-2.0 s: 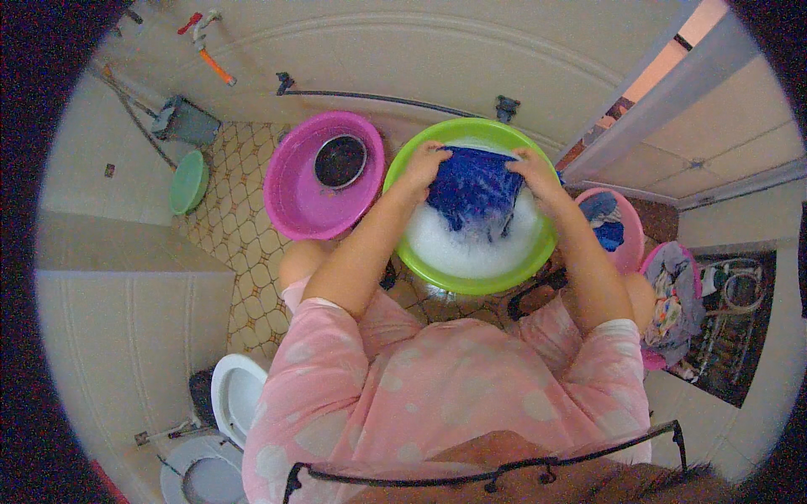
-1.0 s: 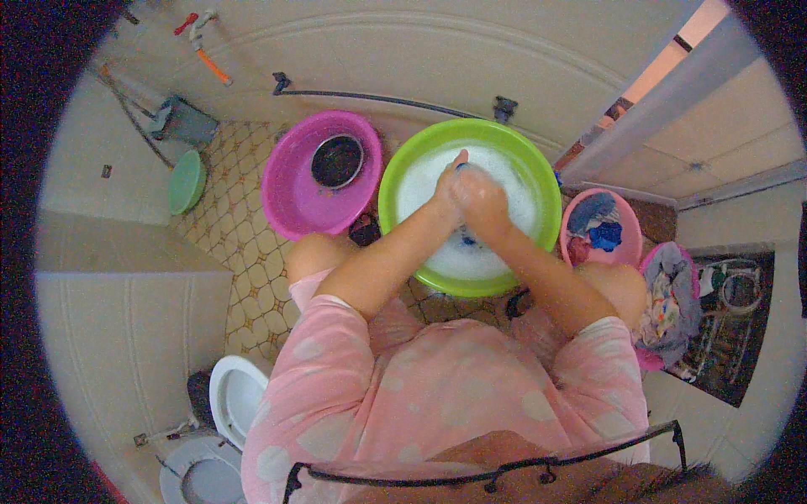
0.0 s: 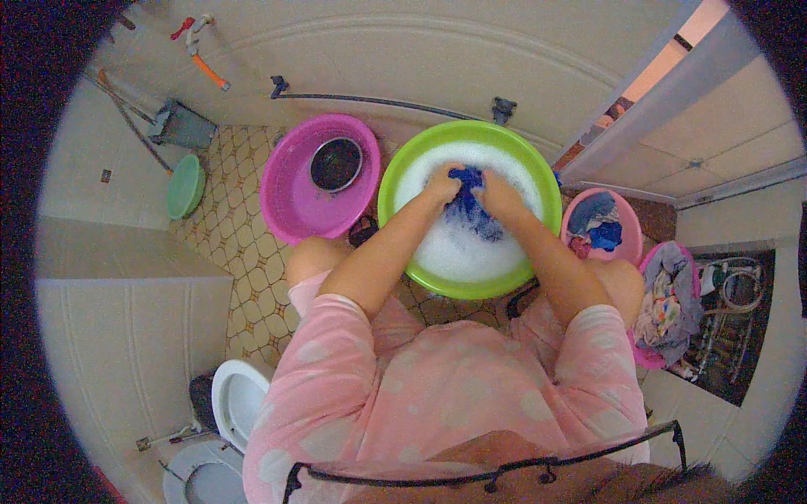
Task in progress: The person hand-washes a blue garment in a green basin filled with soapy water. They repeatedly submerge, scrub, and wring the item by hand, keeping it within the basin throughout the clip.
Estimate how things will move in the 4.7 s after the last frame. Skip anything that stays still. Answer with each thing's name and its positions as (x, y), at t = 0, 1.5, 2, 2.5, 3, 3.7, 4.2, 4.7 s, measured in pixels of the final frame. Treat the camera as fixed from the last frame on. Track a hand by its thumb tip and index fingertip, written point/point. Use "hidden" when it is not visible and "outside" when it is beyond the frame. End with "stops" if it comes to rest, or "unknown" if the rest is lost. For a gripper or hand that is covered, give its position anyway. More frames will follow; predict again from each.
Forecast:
blue garment: (469, 199) (460, 223) (470, 201) (463, 220) (461, 231) (481, 208) (478, 212) (472, 229)
left hand: (460, 182)/(462, 170) (461, 156)/(478, 172) (460, 173)/(453, 164) (462, 164)/(470, 172) (466, 165)/(479, 176) (478, 164)/(491, 170) (463, 175)/(465, 170) (467, 167)/(482, 173)
right hand: (478, 190)/(487, 176) (457, 187)/(462, 191) (479, 187)/(493, 184) (457, 188)/(461, 188) (453, 188)/(461, 191) (480, 159)/(489, 169) (487, 193)/(493, 187) (464, 182)/(470, 184)

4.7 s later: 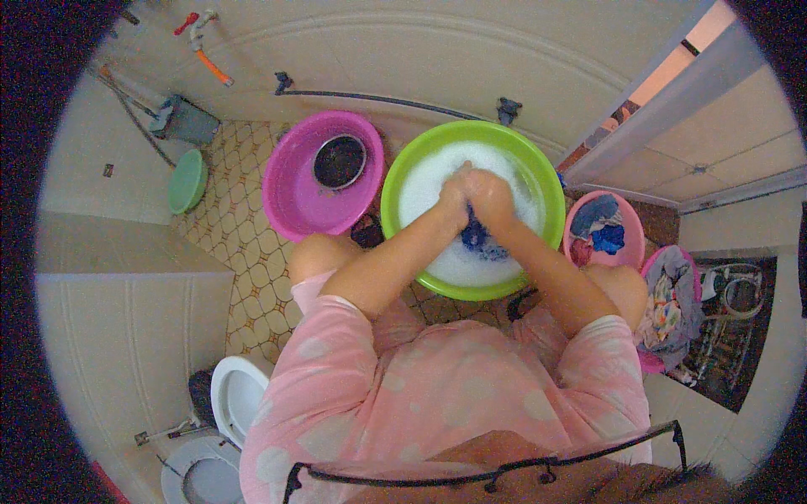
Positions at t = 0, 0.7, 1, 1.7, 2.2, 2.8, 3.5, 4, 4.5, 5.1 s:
blue garment: (474, 229) (481, 202) (478, 201) (461, 200) (465, 200) (473, 194) (470, 235) (473, 217) (476, 212) (472, 208)
left hand: (469, 167)/(484, 173) (466, 149)/(479, 163) (454, 150)/(464, 158) (446, 156)/(456, 158) (457, 187)/(449, 161) (456, 156)/(466, 168) (467, 161)/(478, 168) (472, 161)/(486, 168) (473, 157)/(487, 165) (456, 182)/(447, 171)
right hand: (466, 183)/(471, 184) (495, 162)/(498, 169) (495, 175)/(485, 188) (476, 206)/(468, 191) (481, 189)/(483, 169) (489, 152)/(491, 149) (459, 180)/(459, 174) (466, 171)/(471, 169) (470, 170)/(475, 170) (488, 190)/(495, 190)

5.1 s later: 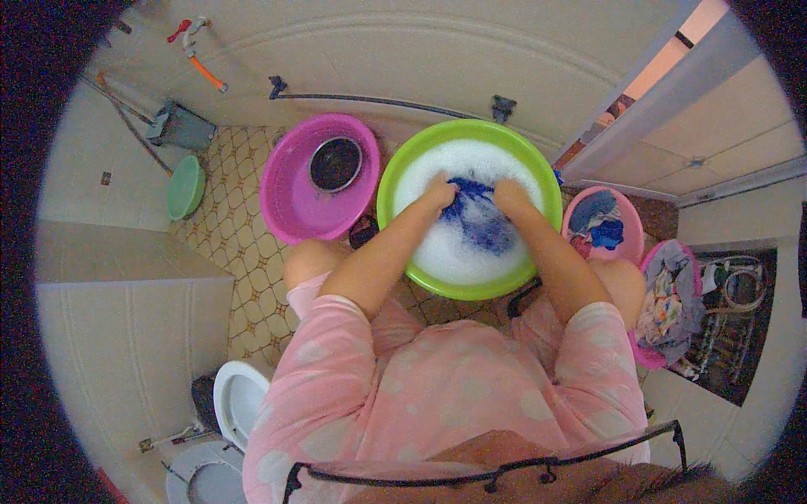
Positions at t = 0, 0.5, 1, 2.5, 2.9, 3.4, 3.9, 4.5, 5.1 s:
blue garment: (474, 210) (458, 202) (475, 232) (460, 211) (480, 211) (483, 207) (476, 204) (463, 219) (469, 203)
left hand: (458, 186)/(449, 174) (453, 157)/(469, 167) (470, 163)/(486, 170) (458, 161)/(469, 171) (470, 164)/(486, 168) (473, 163)/(482, 174) (464, 176)/(465, 179) (461, 161)/(480, 169) (448, 174)/(448, 176)
right hand: (490, 193)/(496, 192) (448, 190)/(453, 189) (460, 172)/(469, 178) (465, 181)/(467, 181) (474, 167)/(477, 170) (484, 159)/(492, 166) (492, 190)/(499, 182) (455, 184)/(463, 182) (476, 194)/(482, 186)

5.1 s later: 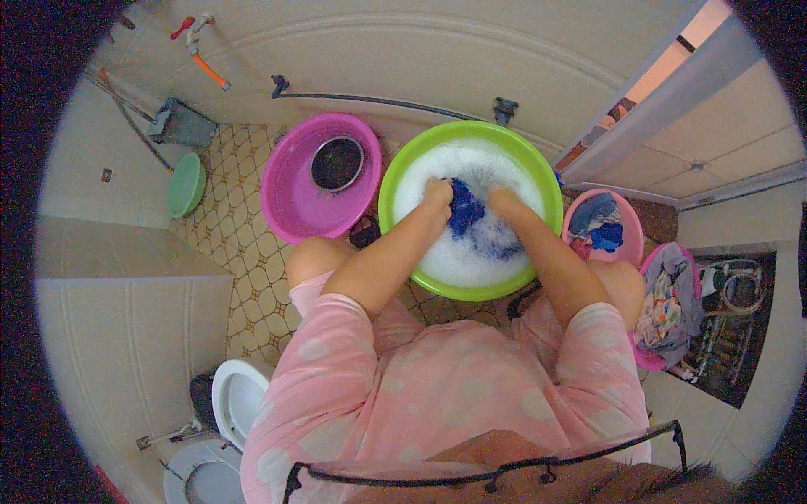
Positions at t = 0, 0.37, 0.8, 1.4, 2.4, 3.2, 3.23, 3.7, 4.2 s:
blue garment: (467, 208) (454, 230) (470, 211) (471, 190) (486, 191) (490, 184) (488, 186) (484, 211) (485, 214)
left hand: (445, 180)/(445, 182) (453, 169)/(470, 179) (461, 165)/(477, 173) (422, 140)/(450, 142) (462, 173)/(462, 171) (469, 165)/(476, 171) (468, 162)/(477, 170) (475, 163)/(491, 169) (481, 171)/(492, 175)
right hand: (473, 199)/(479, 191) (448, 195)/(453, 192) (472, 169)/(477, 173) (495, 164)/(481, 168) (505, 159)/(508, 147) (516, 147)/(516, 149) (512, 148)/(514, 150) (471, 160)/(481, 167) (471, 160)/(482, 166)

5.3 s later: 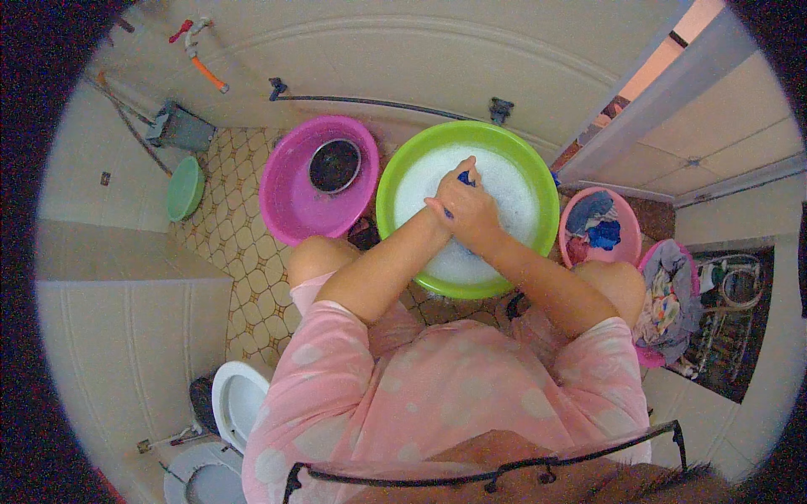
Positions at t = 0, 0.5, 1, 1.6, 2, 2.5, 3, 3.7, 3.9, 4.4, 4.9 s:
blue garment: (464, 184) (480, 187) (475, 181) (493, 194) (503, 209) (494, 220) (483, 234) (475, 197) (482, 206) (472, 208) (467, 201)
left hand: (464, 167)/(474, 172) (463, 158)/(487, 170) (448, 146)/(453, 142) (480, 152)/(488, 159) (498, 160)/(511, 164) (490, 163)/(503, 164) (489, 161)/(501, 168) (467, 187)/(464, 168) (477, 182)/(471, 175) (473, 164)/(484, 171) (460, 186)/(457, 167)
right hand: (434, 197)/(450, 192) (505, 131)/(500, 139) (496, 165)/(497, 163) (506, 154)/(509, 152) (487, 159)/(497, 162) (479, 168)/(491, 173) (468, 183)/(478, 181) (489, 187)/(490, 179) (500, 187)/(502, 183) (460, 197)/(468, 193) (481, 200)/(488, 189)

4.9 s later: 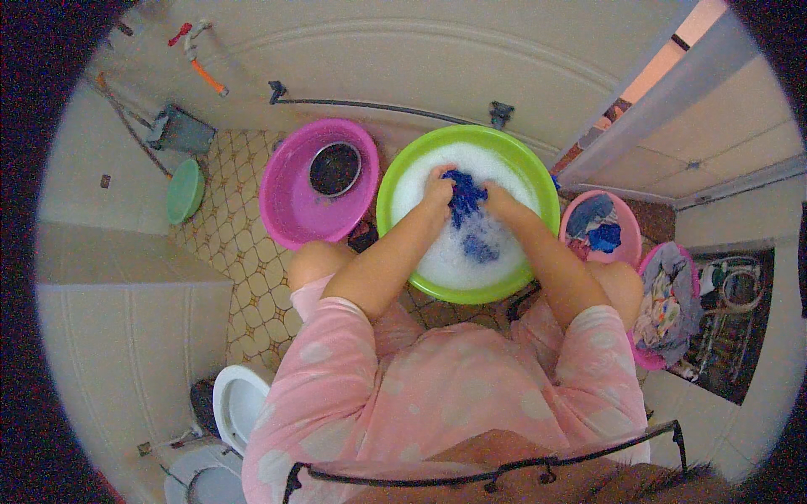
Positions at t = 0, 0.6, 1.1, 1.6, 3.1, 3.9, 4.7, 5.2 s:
blue garment: (464, 199) (463, 221) (473, 198) (468, 228) (481, 176) (496, 177) (500, 191) (490, 191)
left hand: (458, 184)/(456, 166) (460, 167)/(475, 176) (463, 179)/(465, 168) (470, 171)/(482, 176) (475, 161)/(472, 138) (467, 178)/(455, 152) (476, 167)/(479, 164) (478, 169)/(476, 160)
right hand: (478, 199)/(485, 189) (455, 197)/(458, 190) (477, 192)/(487, 185) (460, 190)/(466, 187) (493, 168)/(485, 172) (531, 140)/(515, 141) (517, 161)/(514, 153) (511, 159)/(500, 161)

